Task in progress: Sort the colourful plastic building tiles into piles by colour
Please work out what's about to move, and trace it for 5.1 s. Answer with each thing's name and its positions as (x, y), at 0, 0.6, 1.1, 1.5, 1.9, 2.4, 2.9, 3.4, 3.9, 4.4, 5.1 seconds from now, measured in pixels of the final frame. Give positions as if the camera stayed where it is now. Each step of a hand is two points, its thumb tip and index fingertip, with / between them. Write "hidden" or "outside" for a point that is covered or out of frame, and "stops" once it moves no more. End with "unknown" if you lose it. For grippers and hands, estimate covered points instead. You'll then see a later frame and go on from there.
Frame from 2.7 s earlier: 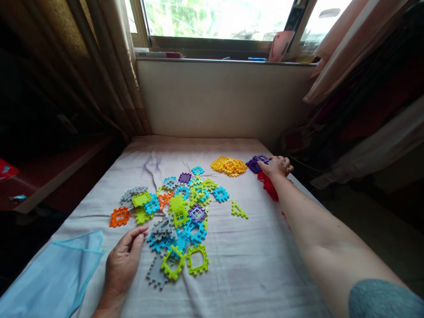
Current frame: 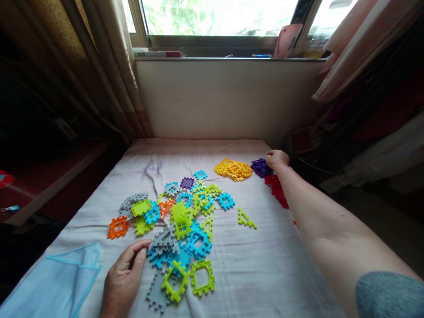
solid purple square tile: (187, 183) (186, 183) (186, 177) (257, 163) (260, 164) hidden hidden hidden hidden hidden hidden
green square frame tile: (202, 277) (202, 277) (202, 277) (202, 277) (202, 277) (202, 277) (202, 277) (203, 281) (249, 238) (253, 229) (255, 239)
left hand: (145, 249)/(148, 243) (144, 249)/(150, 242) (144, 248)/(149, 242) (145, 248)/(148, 242) (145, 248)/(147, 242) (144, 249)/(150, 239) (143, 249)/(151, 239) (151, 274)/(154, 256) (175, 293)/(169, 267) (178, 293)/(168, 266) (179, 295)/(171, 269)
right hand: (268, 157)/(265, 155) (190, 183)/(190, 180) (188, 179)/(190, 179) (257, 158)/(257, 154) (269, 163)/(269, 157) (255, 189)/(251, 184) (242, 246)/(234, 238) (205, 293)/(203, 272) (245, 248)/(244, 244) (250, 231)/(251, 230) (222, 259)/(216, 256)

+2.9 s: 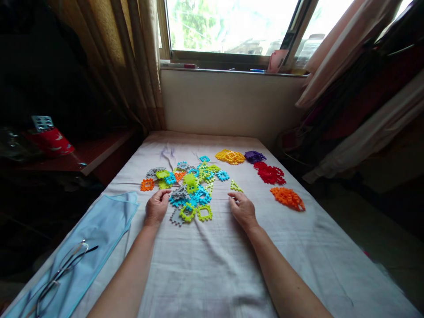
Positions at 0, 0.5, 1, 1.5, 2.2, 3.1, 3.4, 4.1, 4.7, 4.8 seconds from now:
green square frame tile: (204, 213) (204, 214) (235, 191) (240, 190) (239, 190) hidden hidden hidden hidden hidden
green square frame tile: (187, 213) (187, 213) (187, 213) (187, 213) (187, 213) (238, 187) (240, 188) (240, 189) hidden hidden
left hand: (166, 195)/(169, 193) (172, 207)/(173, 200) (187, 218)/(183, 206) (188, 220)/(182, 207) (189, 220)/(184, 208) (190, 221)/(192, 206) (190, 220)/(193, 211) (185, 217)/(188, 211) (171, 212)/(172, 206) (172, 212)/(173, 206)
right hand: (231, 198)/(226, 195) (205, 220)/(205, 211) (232, 197)/(232, 197) (238, 193)/(239, 193) (218, 201)/(213, 202) (243, 184)/(242, 190) (247, 186)/(246, 191) (247, 190)/(245, 189) (215, 194)/(208, 192) (218, 195)/(210, 192)

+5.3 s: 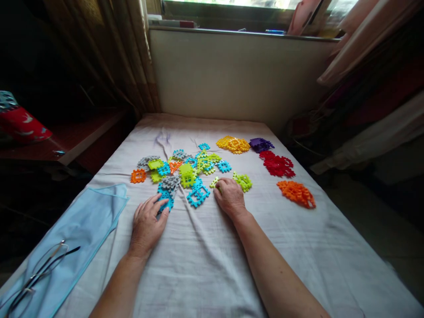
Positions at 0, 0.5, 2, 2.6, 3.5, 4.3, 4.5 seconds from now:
green triangle tile: (215, 183) (249, 175) hidden hidden hidden hidden hidden
green window tile: (187, 179) (187, 179) (200, 180) (245, 180) hidden hidden hidden
solid green square tile: (186, 170) (186, 170) (186, 170) (186, 170) (186, 173) (244, 165) (249, 173)
left hand: (166, 208)/(167, 201) (166, 208)/(168, 202) (167, 208)/(171, 202) (167, 208)/(170, 202) (179, 192)/(182, 184) (180, 193)/(183, 187) (178, 196)/(176, 182)
right hand: (215, 189)/(214, 189) (250, 178)/(250, 178) (209, 180)/(208, 182) (256, 178)/(254, 180) (192, 181)/(188, 167) (243, 168)/(241, 165) (256, 176)/(253, 171)

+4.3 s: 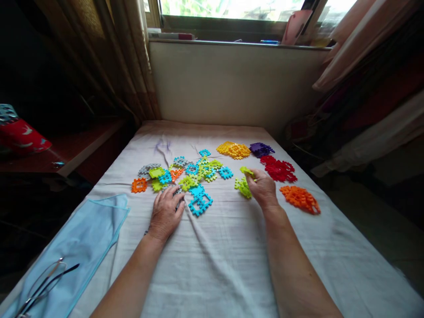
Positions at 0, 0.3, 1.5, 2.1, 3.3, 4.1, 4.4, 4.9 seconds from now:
solid green square tile: (247, 171) (252, 179) (251, 181) hidden hidden hidden hidden hidden
green open square tile: (187, 184) (187, 184) (187, 183) (226, 176) hidden hidden hidden hidden
green window tile: hidden hidden hidden (208, 188) (208, 188) (222, 178) (248, 176) (248, 178)
orange square tile: (139, 185) (139, 185) hidden (171, 204) hidden hidden hidden hidden
blue window tile: (165, 178) (165, 178) (174, 181) (197, 187) stops
left hand: (182, 202)/(185, 195) (180, 205)/(178, 190) (167, 179)/(162, 171) (166, 194)/(167, 186) (170, 196)/(172, 192) (174, 198)/(175, 194) (175, 199)/(176, 194) (177, 200)/(178, 195)
right hand: (246, 174)/(243, 171) (258, 182)/(255, 177) (189, 187)/(185, 182) (233, 173)/(230, 173) (214, 188)/(210, 184) (223, 183)/(224, 177) (246, 177)/(250, 175) (245, 174)/(244, 172)

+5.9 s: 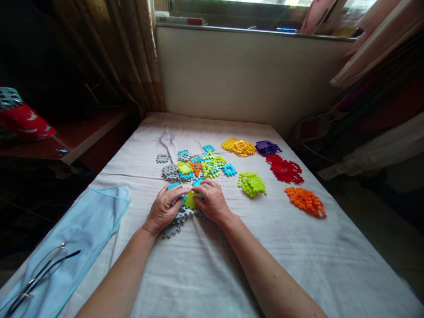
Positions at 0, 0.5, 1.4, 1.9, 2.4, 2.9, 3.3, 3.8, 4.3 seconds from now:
solid green square tile: (191, 201) (251, 170) (254, 179) hidden hidden hidden hidden hidden hidden
green lattice tile: hidden (210, 169) (210, 169) (210, 169) (207, 169) (255, 176) (255, 179) hidden hidden
right hand: (195, 198)/(190, 191) (254, 168)/(254, 166) (261, 173)/(261, 173) (214, 178)/(213, 173) (204, 176)/(206, 167) (250, 178)/(256, 170) (253, 183)/(258, 174) (216, 192)/(213, 186) (214, 167)/(219, 160)

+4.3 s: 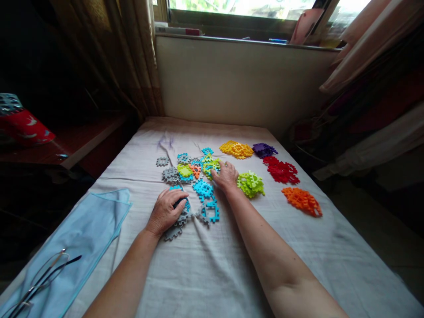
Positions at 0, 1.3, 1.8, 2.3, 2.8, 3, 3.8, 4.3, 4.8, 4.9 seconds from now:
green square frame tile: (210, 169) (208, 171) (236, 180) hidden hidden hidden hidden hidden hidden hidden
small green openwork tile: hidden hidden (198, 175) (198, 175) (198, 174) (198, 174) (235, 181) stops
right hand: (213, 169)/(218, 162) (210, 175)/(212, 166) (236, 184)/(233, 178) (225, 181)/(220, 177) (202, 181)/(198, 168) (199, 180)/(195, 168) (233, 184)/(236, 176) (203, 179)/(204, 173) (198, 185)/(200, 182) (199, 186)/(198, 185)

